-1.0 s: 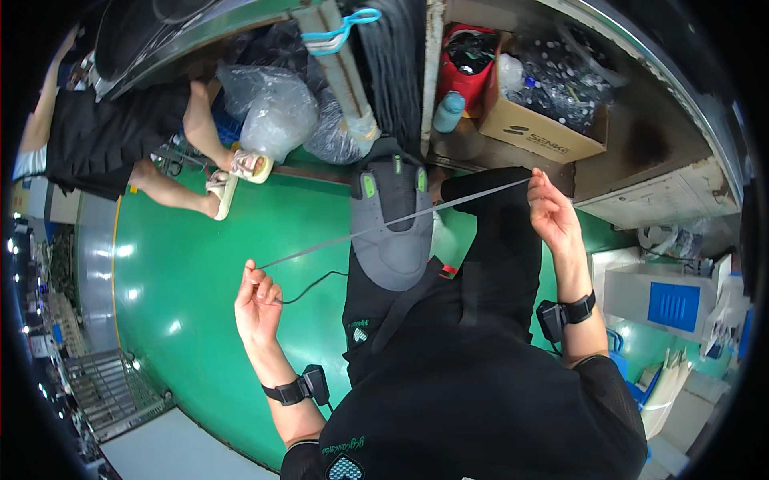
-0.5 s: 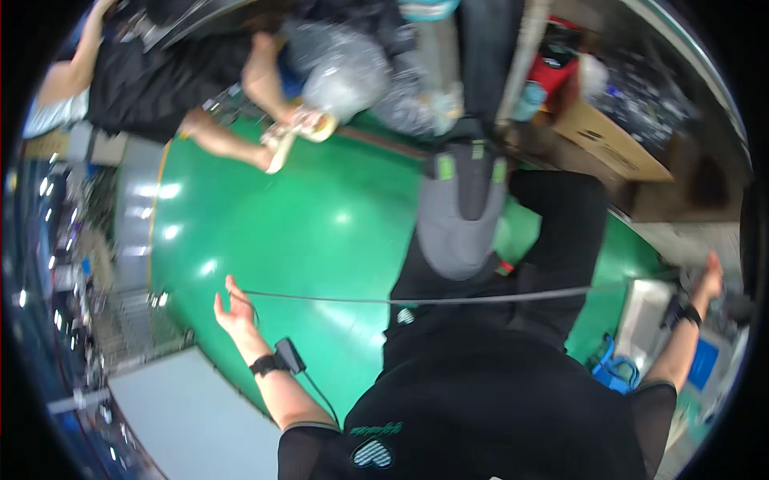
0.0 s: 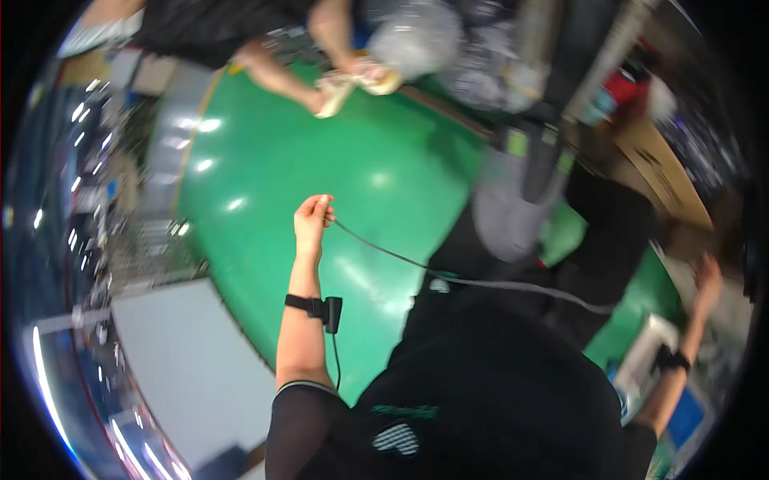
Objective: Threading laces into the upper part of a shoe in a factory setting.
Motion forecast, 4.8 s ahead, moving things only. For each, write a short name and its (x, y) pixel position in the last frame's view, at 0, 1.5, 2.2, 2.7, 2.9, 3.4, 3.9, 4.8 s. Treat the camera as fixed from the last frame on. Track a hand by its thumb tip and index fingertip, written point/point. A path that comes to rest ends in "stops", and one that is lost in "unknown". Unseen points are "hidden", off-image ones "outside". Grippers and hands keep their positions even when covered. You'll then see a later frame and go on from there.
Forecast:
gray shoelace: (487, 284) (528, 284) (539, 280) (539, 280) (538, 281) (534, 280) (529, 279) (528, 270)
gray and black shoe upper with green accents: (519, 192) (515, 184) (517, 184) (529, 190) (529, 190) (529, 191) (533, 190) (521, 175)
left hand: (324, 202)/(324, 198) (501, 197)/(511, 177) (493, 189)/(496, 176) (514, 186)/(515, 179) (513, 192)/(517, 182) (514, 187)/(514, 177) (523, 175)/(516, 175) (514, 164)/(508, 166)
right hand: (702, 281)/(705, 268) (531, 205)/(533, 201) (539, 210)/(547, 199) (545, 191)/(542, 189) (545, 194)/(546, 194) (549, 198)/(543, 197) (548, 190)/(549, 189) (522, 190)/(525, 186)

